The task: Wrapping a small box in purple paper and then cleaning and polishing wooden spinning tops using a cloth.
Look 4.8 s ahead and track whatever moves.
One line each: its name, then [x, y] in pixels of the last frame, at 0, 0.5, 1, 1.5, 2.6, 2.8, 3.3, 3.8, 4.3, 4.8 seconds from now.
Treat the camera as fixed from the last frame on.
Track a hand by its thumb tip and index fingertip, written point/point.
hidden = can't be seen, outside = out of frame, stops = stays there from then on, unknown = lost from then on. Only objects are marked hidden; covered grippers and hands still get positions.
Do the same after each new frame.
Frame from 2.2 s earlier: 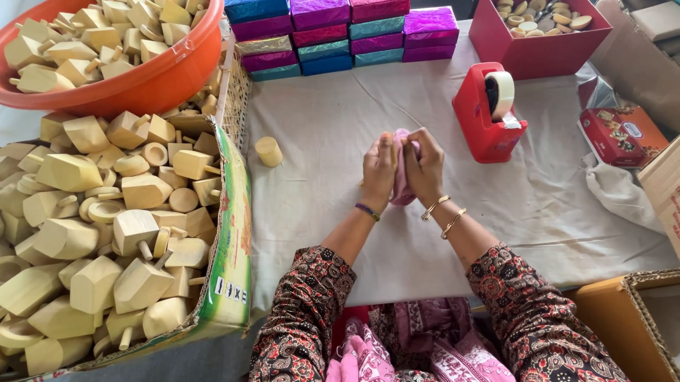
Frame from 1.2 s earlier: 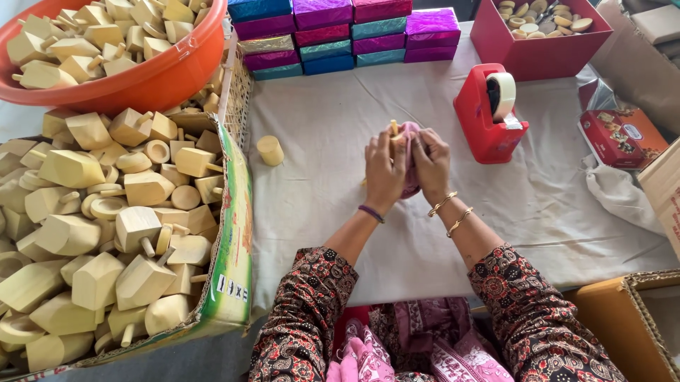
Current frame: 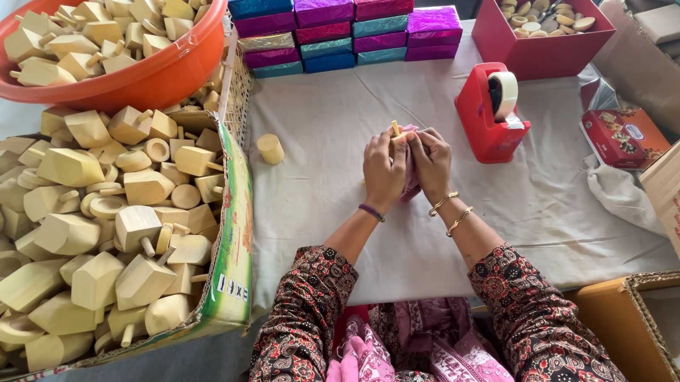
pink cloth: [411, 168] [413, 133] [398, 163] [401, 140] [414, 152] [399, 144] [409, 137] [393, 139] [405, 125] [407, 166]
wooden spinning top: [398, 140] [385, 141] [372, 141] [390, 152] [381, 139] [396, 154] [394, 154] [371, 129] [380, 131] [389, 132]
left hand: [401, 139]/[396, 127] [399, 143]/[405, 138] [379, 131]/[371, 127] [408, 148]/[393, 142] [383, 131]/[380, 115] [389, 133]/[388, 127] [389, 131]/[396, 140] [370, 123]/[370, 121] [396, 137]/[398, 131] [394, 128]/[388, 130]
right hand: [409, 133]/[404, 133] [422, 132]/[425, 129] [390, 150]/[392, 141] [406, 139]/[386, 152] [422, 132]/[414, 132] [409, 136]/[403, 135] [403, 142]/[411, 148] [390, 153]/[386, 144] [404, 137]/[403, 126] [414, 131]/[407, 150]

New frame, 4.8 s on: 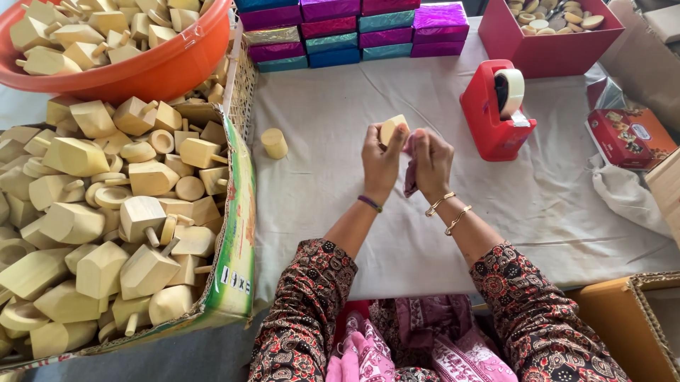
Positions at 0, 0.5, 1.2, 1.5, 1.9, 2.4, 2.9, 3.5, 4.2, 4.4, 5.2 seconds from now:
pink cloth: [410, 164] [412, 180] [411, 186] [416, 123] [405, 162] [405, 140] [406, 170] [416, 166] [412, 166] [419, 170] [414, 168]
wooden spinning top: [393, 131] [405, 151] [407, 154] [393, 130] [387, 128] [384, 126] [400, 126] [403, 145] [409, 147] [421, 152] [396, 134]
left hand: [398, 126]/[391, 128] [408, 134]/[400, 163] [418, 142]/[398, 158] [396, 125]/[392, 128] [392, 126]/[384, 125] [387, 127]/[388, 123] [399, 134]/[397, 113] [412, 148]/[397, 134] [418, 146]/[408, 132] [430, 157]/[420, 137] [403, 144]/[395, 122]
right hand: [417, 130]/[410, 149] [420, 129]/[417, 145] [425, 132]/[418, 152] [418, 129]/[417, 124] [397, 139]/[407, 140] [403, 143]/[404, 134] [420, 130]/[406, 124] [421, 129]/[405, 131] [425, 129]/[412, 132] [445, 123]/[417, 134] [419, 127]/[402, 150]

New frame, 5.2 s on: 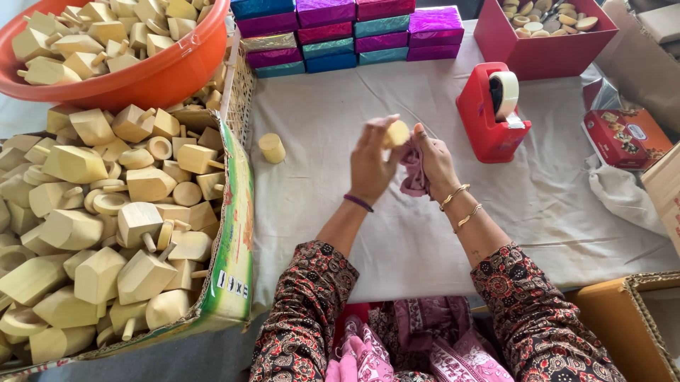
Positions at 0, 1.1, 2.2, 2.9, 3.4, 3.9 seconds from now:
pink cloth: [414, 168] [389, 126] [400, 152] [400, 149] [416, 159] [417, 142]
wooden spinning top: [395, 134] [351, 148] stops
wooden spinning top: hidden [369, 131] [386, 142] [399, 148] [408, 152] [401, 132]
left hand: [403, 143]/[395, 122] [373, 129]/[373, 126] [386, 131]/[390, 132] [389, 141]/[405, 143] [403, 139]/[404, 146] [393, 128]/[400, 131]
right hand: [419, 126]/[402, 150] [392, 151]/[387, 132] [404, 140]/[405, 123] [392, 152]/[397, 141] [424, 124]/[419, 138] [445, 118]/[436, 114]

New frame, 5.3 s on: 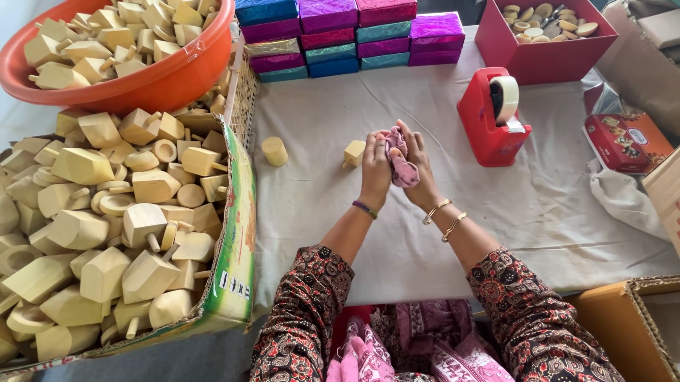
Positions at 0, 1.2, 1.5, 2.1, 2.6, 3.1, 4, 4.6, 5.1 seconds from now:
pink cloth: [399, 157] [422, 148] [430, 138] [396, 138] [397, 141] [407, 151] [408, 146] [409, 148] [433, 135]
wooden spinning top: hidden [398, 151] [399, 146] [384, 139] hidden hidden [398, 143] [401, 144] [405, 145]
left hand: [380, 137]/[390, 134] [400, 140]/[396, 133] [409, 144]/[400, 135] [376, 137]/[387, 139] [380, 131]/[388, 132] [392, 133]/[395, 143] [391, 142]/[394, 130] [391, 141]/[391, 132] [411, 140]/[401, 136]
right hand: [393, 151]/[403, 119] [410, 151]/[403, 150] [425, 135]/[433, 121] [397, 155]/[396, 138] [404, 149]/[400, 128] [403, 149]/[399, 138] [403, 154]/[399, 126] [399, 150]/[399, 132] [426, 128]/[427, 128]

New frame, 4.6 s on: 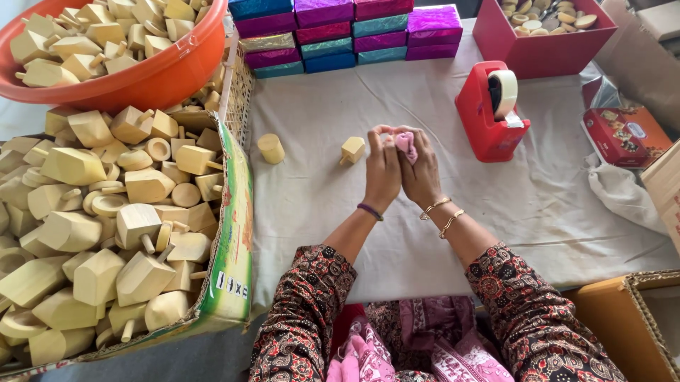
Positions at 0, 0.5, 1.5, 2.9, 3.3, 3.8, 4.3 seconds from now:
pink cloth: [406, 144] [430, 131] [401, 136] [413, 137] [414, 136] [403, 142] [420, 136]
wooden spinning top: [399, 141] [402, 142] [388, 153] [395, 150] [396, 149] [388, 153] [392, 134]
left hand: [388, 138]/[388, 129] [408, 137]/[398, 132] [404, 153]/[397, 133] [406, 153]/[398, 134] [407, 152]/[399, 132] [400, 152]/[396, 133] [393, 133]/[391, 123]
right hand: [396, 146]/[396, 129] [423, 124]/[424, 124] [401, 138]/[395, 123] [402, 138]/[404, 131] [404, 137]/[406, 131] [398, 150]/[396, 143] [414, 134]/[413, 127]

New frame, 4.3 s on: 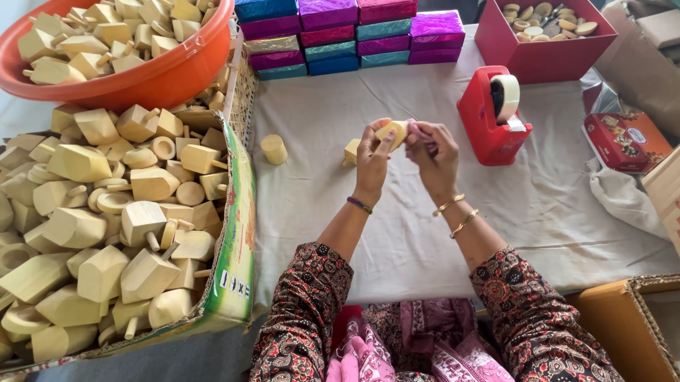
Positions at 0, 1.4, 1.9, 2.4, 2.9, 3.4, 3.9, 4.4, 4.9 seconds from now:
pink cloth: [420, 136] [406, 138] [394, 152] [397, 154] [403, 155] [400, 152] [400, 154] [402, 151] [406, 151]
wooden spinning top: [392, 134] [392, 148] [388, 137] [385, 137] [389, 140] [388, 139] [387, 139] [391, 139] [391, 145]
left hand: [393, 133]/[391, 123] [383, 133]/[398, 137] [376, 132]/[396, 133] [372, 130]/[392, 130] [377, 131]/[394, 132] stops
right hand: [414, 134]/[413, 127] [403, 153]/[399, 146] [395, 163]/[390, 151] [392, 165]/[389, 152] [397, 161]/[397, 145] [393, 157]/[393, 143] [398, 158]/[398, 145] stops

